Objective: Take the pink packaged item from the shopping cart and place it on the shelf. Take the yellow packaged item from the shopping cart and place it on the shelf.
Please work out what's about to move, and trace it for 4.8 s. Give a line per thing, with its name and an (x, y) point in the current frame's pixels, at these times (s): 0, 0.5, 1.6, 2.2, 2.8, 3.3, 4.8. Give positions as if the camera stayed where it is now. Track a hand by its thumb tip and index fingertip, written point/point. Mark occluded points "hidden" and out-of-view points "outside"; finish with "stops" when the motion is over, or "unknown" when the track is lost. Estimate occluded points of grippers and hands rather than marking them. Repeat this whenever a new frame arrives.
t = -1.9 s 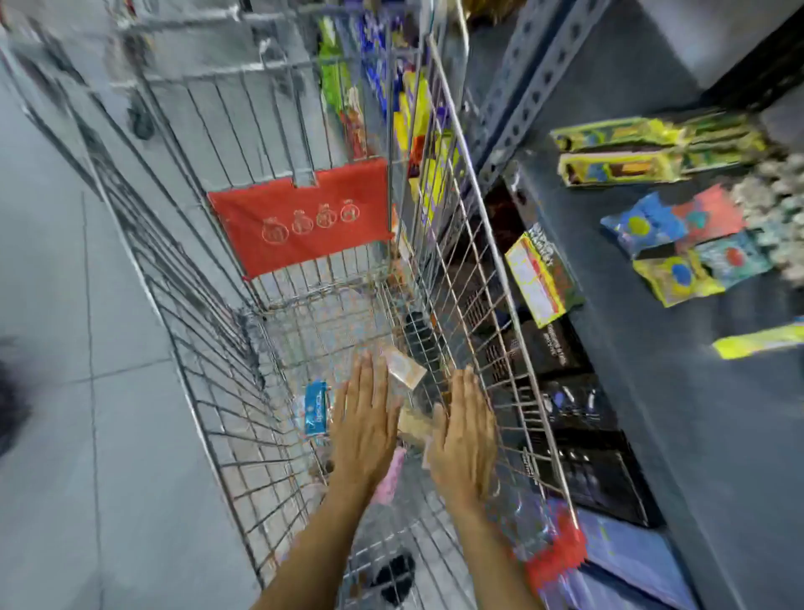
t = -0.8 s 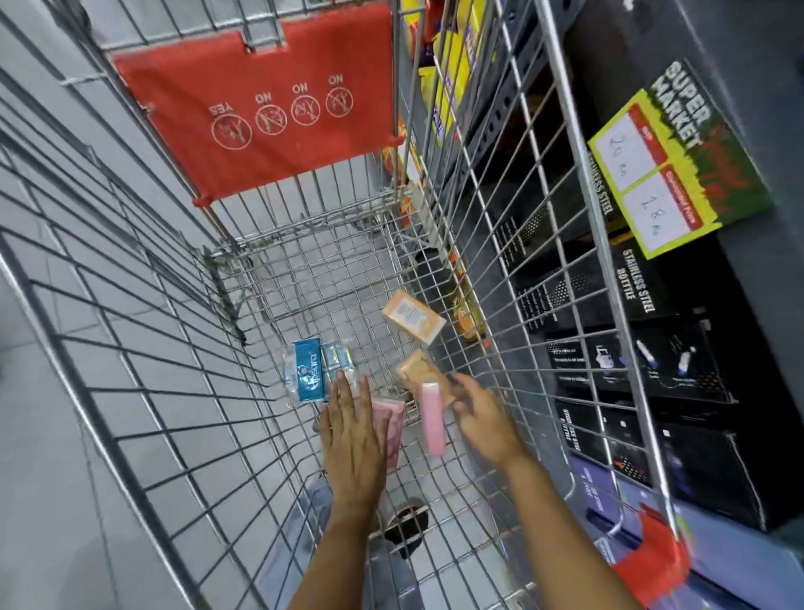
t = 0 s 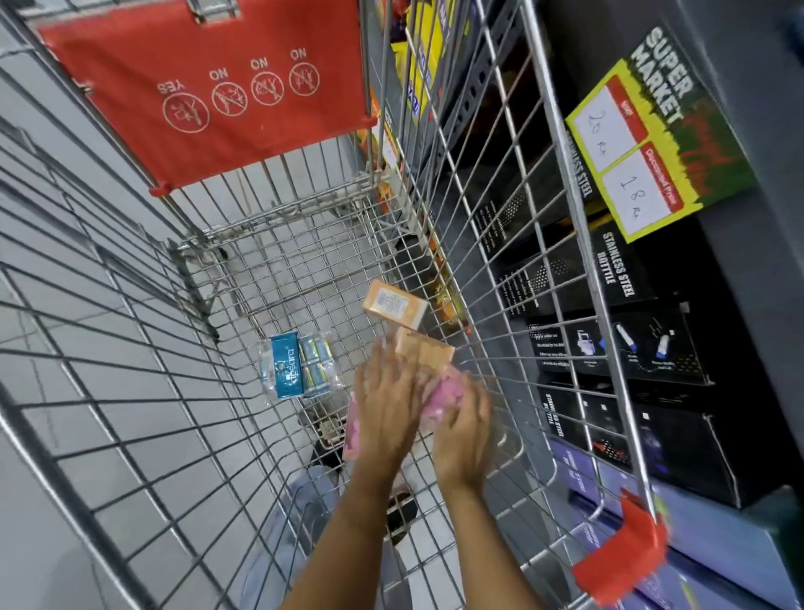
pink eraser pack: (356, 428) (363, 410) hidden outside outside outside hidden
pink eraser pack: (443, 396) (449, 386) outside outside outside outside hidden
left hand: (420, 379)/(403, 343) (383, 424)/(362, 386) outside outside outside outside (400, 316)/(385, 284)
right hand: (450, 397)/(464, 368) (421, 395)/(457, 362) outside outside outside outside (419, 355)/(435, 330)

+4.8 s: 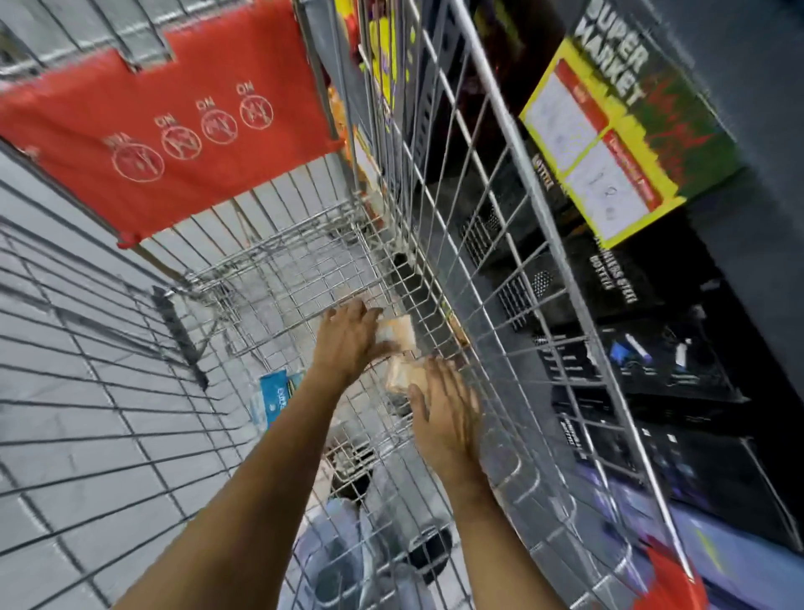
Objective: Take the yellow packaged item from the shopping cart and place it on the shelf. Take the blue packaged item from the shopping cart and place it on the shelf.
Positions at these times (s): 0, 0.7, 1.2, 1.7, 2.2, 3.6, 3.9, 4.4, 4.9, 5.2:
yellow-orange eraser pack: (392, 333) (373, 351) (358, 328) (565, 140) hidden hidden hidden outside outside outside
yellow-orange eraser pack: (410, 375) (419, 371) (434, 356) outside hidden hidden hidden hidden hidden hidden
left hand: (392, 342)/(375, 309) (376, 373)/(369, 327) (373, 352)/(342, 303) (635, 217)/(552, 37) unknown
right hand: (414, 383)/(431, 353) (413, 403)/(424, 358) (412, 383)/(438, 338) outside unknown

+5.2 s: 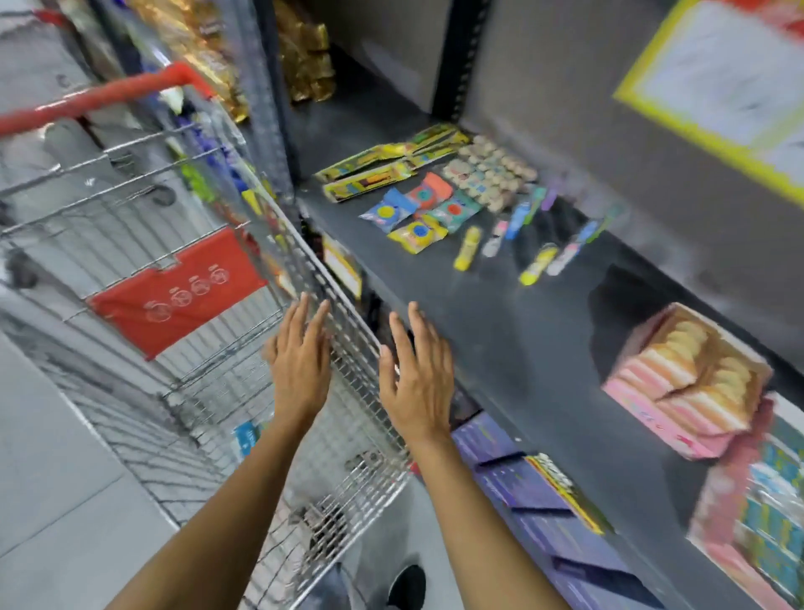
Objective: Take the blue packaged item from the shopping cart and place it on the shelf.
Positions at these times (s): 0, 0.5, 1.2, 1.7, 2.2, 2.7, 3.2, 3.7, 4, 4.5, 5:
blue striped eraser pack: (246, 438) (246, 438) (284, 412) (309, 394) (309, 394) (313, 375) (343, 315) (646, 335) outside outside outside
blue striped eraser pack: (266, 437) (266, 437) (266, 437) (266, 437) (264, 425) (263, 395) (287, 303) (559, 310) (745, 434) (782, 522) (777, 528)
left hand: (316, 335)/(312, 308) (241, 429)/(226, 420) (304, 407)/(298, 382) (289, 428)/(265, 413) (282, 431)/(254, 410) (282, 400)/(253, 378) (312, 317)/(275, 283) (570, 343)/(548, 284) (768, 484)/(749, 411) outside/(773, 489) (795, 554)/(779, 491)
right hand: (379, 349)/(386, 320) (278, 429)/(281, 405) (346, 412)/(352, 395) (317, 413)/(317, 383) (308, 408)/(309, 382) (303, 388)/(316, 361) (341, 342)/(362, 314) (596, 354)/(639, 339) (746, 518)/outside outside outside

